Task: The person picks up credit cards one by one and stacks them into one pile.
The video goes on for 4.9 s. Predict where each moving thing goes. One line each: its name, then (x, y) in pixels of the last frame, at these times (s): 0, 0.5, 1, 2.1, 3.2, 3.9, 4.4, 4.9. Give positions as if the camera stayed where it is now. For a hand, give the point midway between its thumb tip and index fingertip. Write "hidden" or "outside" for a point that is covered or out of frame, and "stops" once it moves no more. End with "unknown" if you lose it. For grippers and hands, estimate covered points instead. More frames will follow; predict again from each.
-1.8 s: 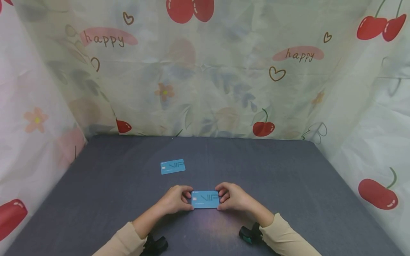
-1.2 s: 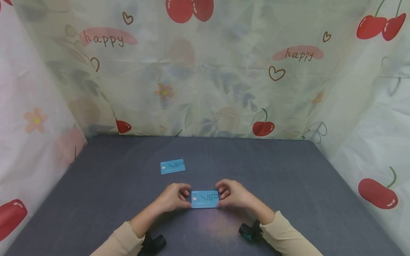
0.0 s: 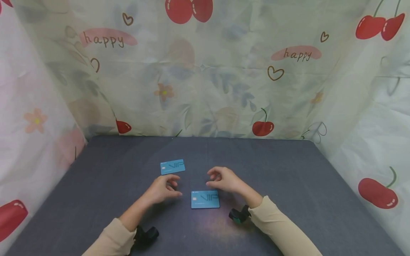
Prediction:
left hand: (181, 184) (174, 179) (167, 175) (162, 168) (163, 167) (165, 166) (167, 163) (169, 163)
right hand: (207, 177) (201, 171) (195, 167) (184, 164) (183, 163) (184, 163) (187, 161) (189, 162)

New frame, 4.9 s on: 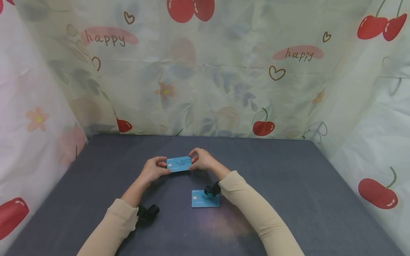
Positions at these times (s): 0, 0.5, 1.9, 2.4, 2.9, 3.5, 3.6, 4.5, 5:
light blue VIP card: (179, 164) (181, 166) (191, 174) (194, 176) (195, 178) (197, 180) (198, 180) (201, 184) (202, 186)
left hand: (170, 162) (172, 165) (180, 172) (183, 174) (184, 176) (186, 177) (186, 178) (189, 182) (190, 184)
right hand: (190, 161) (192, 163) (202, 171) (205, 174) (206, 175) (208, 177) (209, 177) (212, 181) (213, 183)

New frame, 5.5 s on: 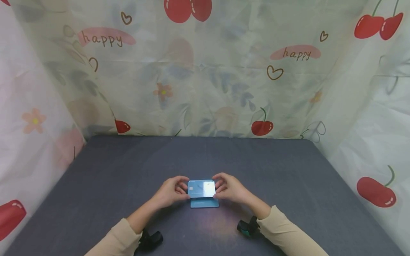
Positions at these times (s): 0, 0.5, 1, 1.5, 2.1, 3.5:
light blue VIP card: (201, 188) (202, 190) (203, 192) (204, 194) (204, 197) hidden
right hand: (213, 185) (214, 188) (215, 190) (215, 191) (215, 194) unknown

